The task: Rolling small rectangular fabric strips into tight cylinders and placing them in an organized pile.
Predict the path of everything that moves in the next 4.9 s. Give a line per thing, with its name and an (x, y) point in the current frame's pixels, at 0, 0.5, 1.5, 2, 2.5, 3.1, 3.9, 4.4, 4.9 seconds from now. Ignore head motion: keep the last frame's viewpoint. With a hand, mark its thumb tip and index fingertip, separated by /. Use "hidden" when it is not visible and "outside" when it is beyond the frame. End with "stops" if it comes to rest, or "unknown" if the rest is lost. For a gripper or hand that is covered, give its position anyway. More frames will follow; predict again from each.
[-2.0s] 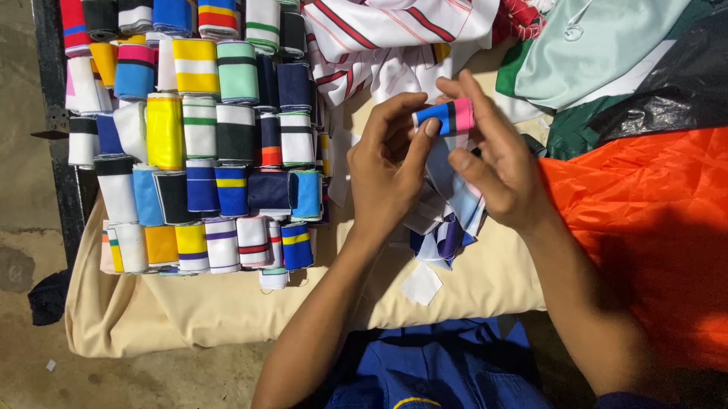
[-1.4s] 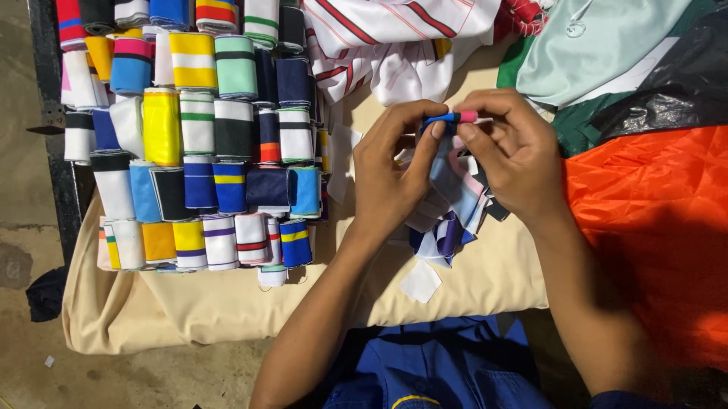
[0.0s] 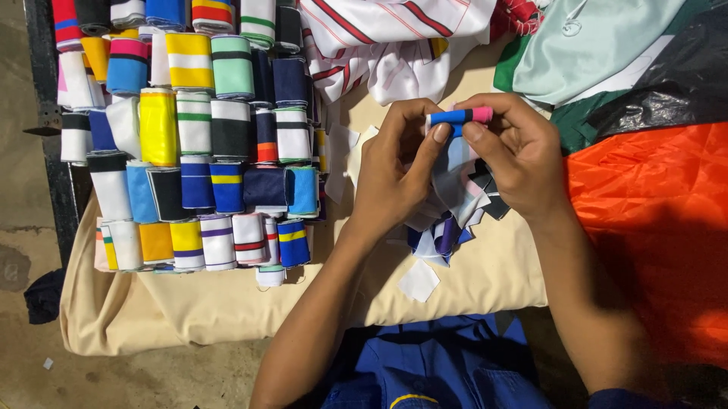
left hand: (440, 130)/(440, 113) (446, 131)/(437, 100) (437, 124)/(444, 107) (443, 133)/(442, 114) (446, 134)/(437, 93) (449, 125)/(443, 103) (447, 130)/(450, 110) (449, 131)/(442, 99) (447, 128)/(444, 107)
right hand: (464, 123)/(459, 105) (472, 131)/(468, 118) (473, 121)/(455, 80) (467, 127)/(467, 105) (476, 131)/(468, 115) (467, 118)/(446, 92) (466, 123)/(465, 104) (468, 133)/(467, 115) (465, 122)/(460, 105)

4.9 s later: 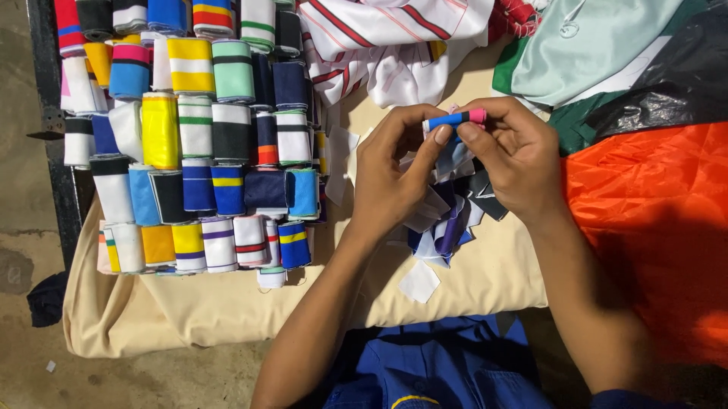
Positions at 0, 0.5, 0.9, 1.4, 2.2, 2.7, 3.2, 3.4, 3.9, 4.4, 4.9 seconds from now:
blue, black and pink fabric strip: (455, 119) (459, 116) (456, 122) (455, 117) (450, 119) (406, 170) (196, 273) (106, 286) (73, 266) (102, 249) (99, 258)
left hand: (445, 130)/(442, 109) (444, 134)/(443, 111) (447, 132)/(436, 95) (436, 128)/(437, 108) (443, 128)/(428, 89) (392, 191)/(386, 183) (201, 304)/(170, 305) (126, 316)/(112, 314) (96, 304)/(52, 299) (117, 294)/(70, 279) (124, 305)/(99, 277)
right hand: (464, 123)/(458, 106) (472, 121)/(465, 102) (477, 132)/(476, 116) (466, 123)/(467, 101) (464, 134)/(467, 116) (420, 177)/(432, 129) (184, 272)/(182, 267) (109, 274)/(87, 268) (62, 250)/(35, 254) (99, 217)/(90, 226) (109, 253)/(119, 253)

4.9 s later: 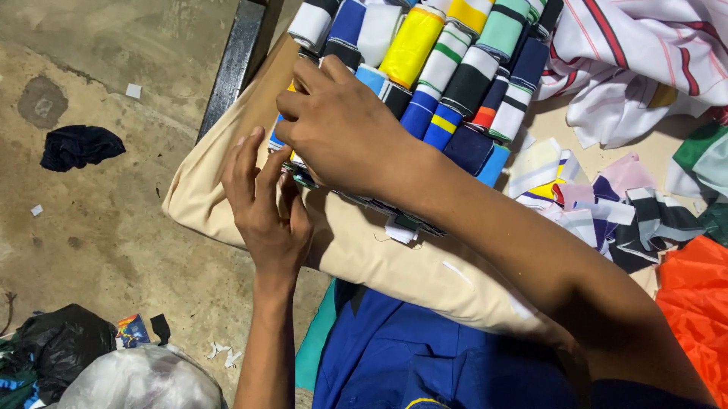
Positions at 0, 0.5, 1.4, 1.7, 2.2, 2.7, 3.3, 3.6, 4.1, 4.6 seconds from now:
blue, black and pink fabric strip: (278, 133) (286, 114) stops
yellow, purple and white fabric strip: (539, 177) (539, 177) (562, 180) (624, 182) (710, 255) outside outside outside (675, 173) (668, 158)
left hand: (277, 189)/(286, 152) (277, 184)/(286, 140) (589, 269)/(611, 274) (600, 242)/(608, 228) outside outside outside outside (725, 173)/outside (660, 142)/(671, 137)
right hand: (297, 133)/(301, 138) (320, 143)/(333, 135) (597, 200)/(596, 191) (689, 207)/(688, 196) outside/(708, 260) (657, 272)/(630, 279) (652, 272)/(668, 284) outside outside (722, 150)/(716, 132)

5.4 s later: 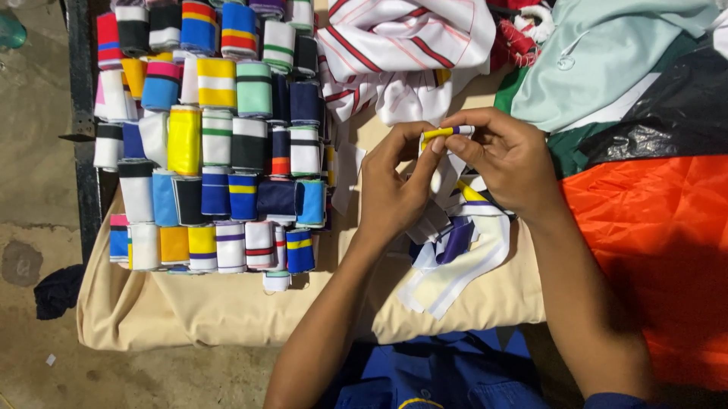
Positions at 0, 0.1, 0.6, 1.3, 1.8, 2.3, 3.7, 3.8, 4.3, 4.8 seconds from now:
left hand: (442, 140)/(439, 129) (437, 136)/(435, 127) (436, 136)/(434, 118) (428, 136)/(434, 122) (435, 138)/(431, 123) (422, 139)/(430, 124) (432, 141)/(430, 125) (427, 139)/(427, 120) (435, 146)/(432, 132) (435, 143)/(429, 128)
right hand: (446, 135)/(443, 116) (449, 136)/(449, 120) (456, 137)/(454, 115) (467, 142)/(450, 127) (458, 136)/(456, 122) (477, 139)/(464, 122) (453, 130)/(453, 112) (447, 137)/(449, 117) (478, 149)/(458, 121) (448, 133)/(449, 117)

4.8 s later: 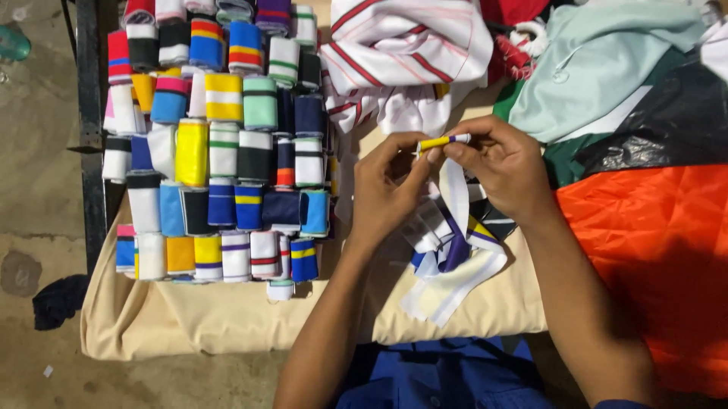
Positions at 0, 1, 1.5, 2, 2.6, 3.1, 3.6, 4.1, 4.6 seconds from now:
yellow, purple and white fabric strip: (442, 142) (442, 141) (440, 141) (441, 146) (441, 148) (441, 144) (443, 144) (437, 146) (429, 156)
left hand: (437, 152)/(430, 138) (434, 151)/(422, 121) (430, 148)/(429, 132) (428, 153)/(430, 139) (431, 151)/(433, 135) (437, 152)/(435, 135) (439, 160)/(426, 134) (423, 150)/(422, 131) (436, 158)/(421, 121)
right hand: (449, 143)/(450, 127) (444, 151)/(443, 132) (446, 143)/(443, 134) (448, 148)/(445, 132) (466, 151)/(452, 128) (452, 149)/(449, 134) (453, 143)/(446, 129) (467, 154)/(451, 132) (446, 151)/(437, 135)

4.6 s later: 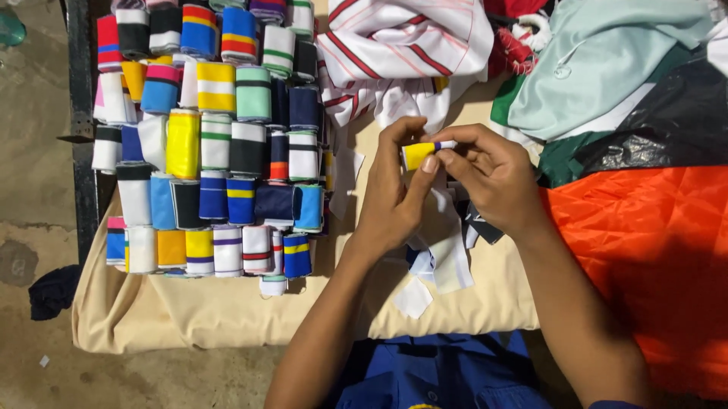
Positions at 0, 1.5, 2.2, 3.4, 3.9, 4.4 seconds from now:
yellow, purple and white fabric strip: (425, 153) (438, 140) stops
left hand: (431, 156)/(418, 117) (434, 151)/(430, 132) (416, 150)/(428, 136) (428, 148)/(427, 133) (423, 155)/(425, 134) (428, 152)/(417, 125)
right hand: (443, 149)/(434, 132) (453, 137)/(447, 124) (453, 147)/(447, 134) (445, 147)/(443, 133) (450, 148)/(445, 131) (453, 150)/(447, 123)

